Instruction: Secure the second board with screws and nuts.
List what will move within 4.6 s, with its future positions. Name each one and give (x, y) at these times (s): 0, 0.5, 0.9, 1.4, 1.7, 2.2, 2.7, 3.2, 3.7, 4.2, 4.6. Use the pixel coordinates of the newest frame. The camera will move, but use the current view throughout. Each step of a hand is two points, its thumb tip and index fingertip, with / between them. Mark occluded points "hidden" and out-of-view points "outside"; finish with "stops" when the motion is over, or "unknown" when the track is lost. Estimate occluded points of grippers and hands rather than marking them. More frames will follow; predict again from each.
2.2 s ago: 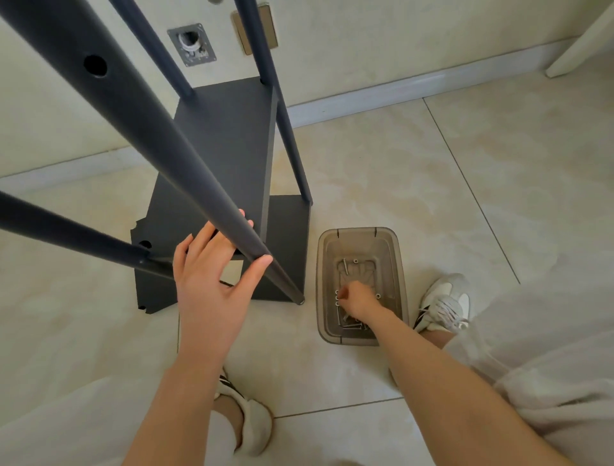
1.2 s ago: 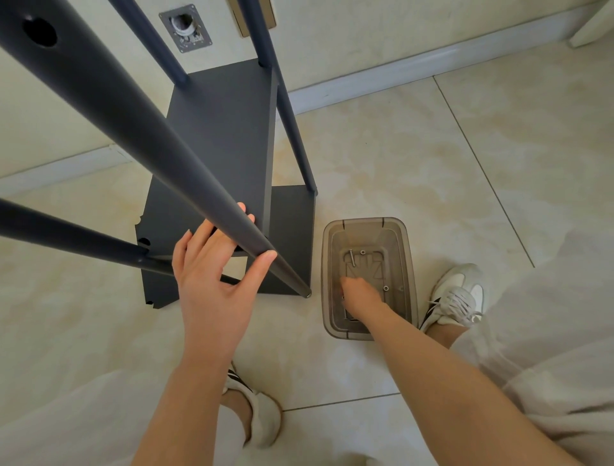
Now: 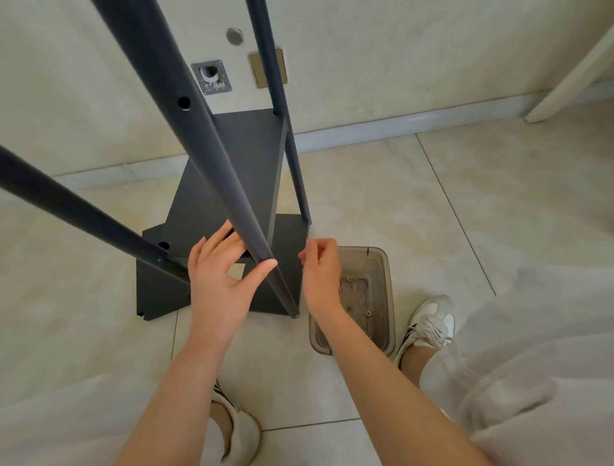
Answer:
black metal shelf rack: (233, 181) (211, 183) (154, 204) (117, 236) (134, 247) (162, 270) (174, 279) (177, 273) (183, 266) (180, 258) (181, 259)
left hand: (274, 260)/(260, 241) (259, 255)/(247, 232) (202, 265)/(181, 238) (159, 288)/(136, 268) (169, 296)/(156, 287) (192, 312)/(183, 310) (199, 320)/(196, 318) (197, 308)/(168, 329) (202, 311)/(189, 291) (201, 307)/(194, 292) (200, 311)/(190, 303)
right hand: (311, 239)/(306, 243) (263, 236)/(260, 243) (226, 234)/(224, 241) (189, 253)/(190, 257) (192, 262)/(192, 266) (202, 281)/(207, 285) (205, 288)/(211, 292) (203, 289)/(209, 293) (203, 282)/(211, 286) (201, 272)/(207, 275) (190, 225)/(196, 229)

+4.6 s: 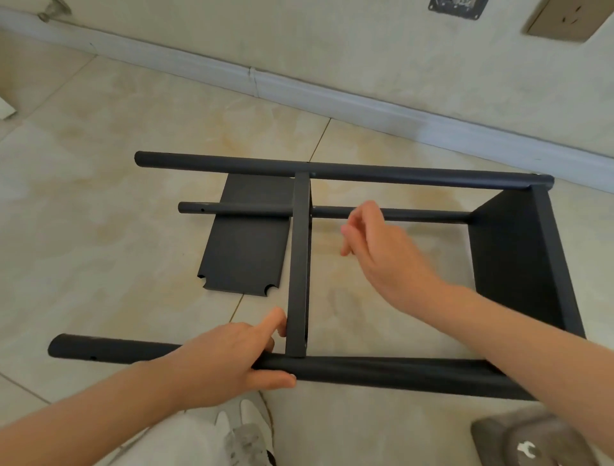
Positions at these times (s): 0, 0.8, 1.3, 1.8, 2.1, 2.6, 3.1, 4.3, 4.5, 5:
small silver nut: hidden hidden hidden hidden hidden hidden (323, 332) (310, 357) (309, 357) hidden
left hand: (302, 381)/(287, 347) (320, 186)/(290, 200) (316, 171)/(299, 179) (319, 172)/(304, 176) (328, 195)/(302, 197) (316, 398)/(328, 294) (301, 385)/(316, 297) (301, 383)/(306, 305) stops
right hand: (343, 225)/(347, 233) (331, 153)/(341, 154) (337, 153)/(344, 156) (338, 151)/(346, 154) (342, 159)/(348, 161) (339, 274)/(342, 276) (323, 332)/(317, 327) (296, 353)/(295, 361) (295, 355)/(295, 363) (296, 356)/(302, 363)

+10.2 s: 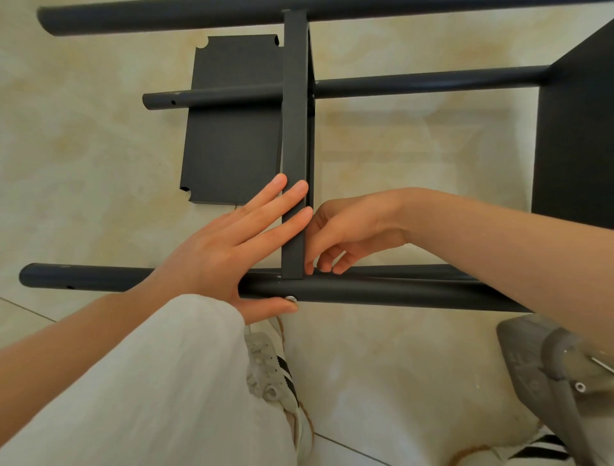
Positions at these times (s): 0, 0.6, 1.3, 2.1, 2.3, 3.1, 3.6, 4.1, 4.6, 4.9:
black metal shelf rack: (296, 147) (297, 147) (296, 147) (300, 144) (299, 150) (296, 142) outside hidden hidden hidden
left hand: (302, 298)/(305, 208) (300, 300)/(307, 208) (299, 298)/(305, 207) (275, 293)/(290, 261) (245, 305)/(245, 291) (198, 228)/(223, 224) outside unknown
right hand: (297, 266)/(300, 275) (296, 264)/(298, 274) (299, 267)/(299, 271) (304, 254)/(294, 259) (309, 255)/(302, 265) (344, 258)/(321, 242) (391, 104)/(360, 82) unknown

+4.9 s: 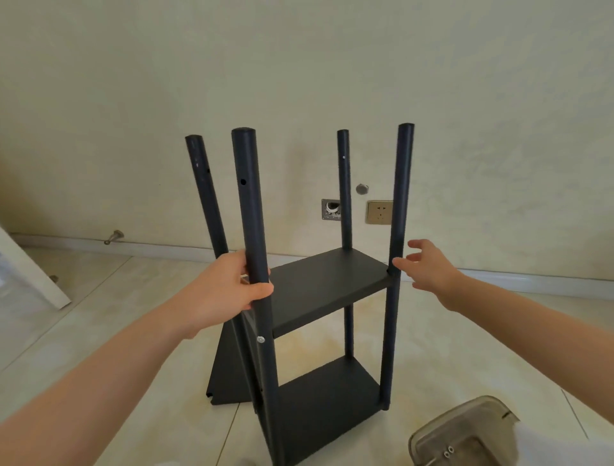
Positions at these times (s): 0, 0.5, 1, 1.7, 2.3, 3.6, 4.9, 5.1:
black metal shelf rack: (317, 286) (324, 286) (354, 279) (347, 281) (331, 290) (330, 299) stops
translucent plastic hardware box: (465, 437) (465, 437) (465, 437) (465, 437) (465, 437) (465, 437) outside outside
left hand: (274, 283)/(270, 272) (262, 278)/(265, 258) (277, 263)/(274, 240) (268, 262)/(260, 242) (302, 308)/(296, 325) (355, 342)/(364, 362) (358, 345)/(364, 349) (359, 346)/(366, 352)
right hand: (394, 259)/(409, 245) (410, 266)/(414, 252) (435, 288)/(439, 269) (410, 295)/(416, 274) (374, 323)/(372, 310) (385, 338)/(380, 326) outside outside

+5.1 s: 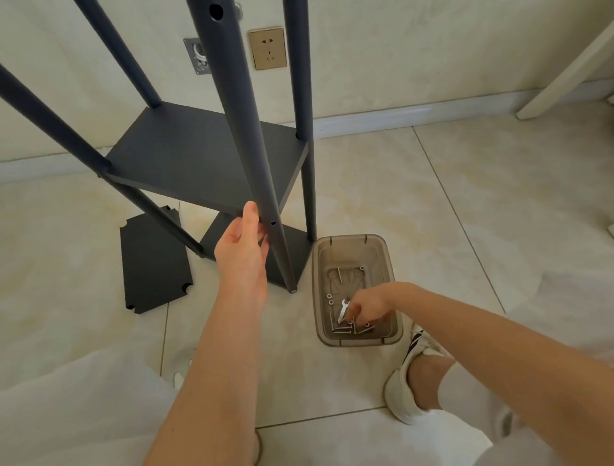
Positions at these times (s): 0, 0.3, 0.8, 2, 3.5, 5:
black metal shelf rack: (206, 159) (211, 158) (218, 159) (219, 168) (213, 187) (219, 185)
long silver screw: hidden hidden hidden (337, 277) (302, 268) (300, 264)
left hand: (253, 205)/(265, 210) (249, 205)/(263, 209) (250, 206)/(263, 205) (260, 219)/(272, 227) (284, 249)/(293, 253) (279, 242)/(294, 245)
right hand: (359, 319)/(346, 318) (352, 299)/(345, 289) (342, 280)/(347, 268) (343, 271)/(338, 275) (297, 279)/(299, 269) (285, 265)/(298, 269)

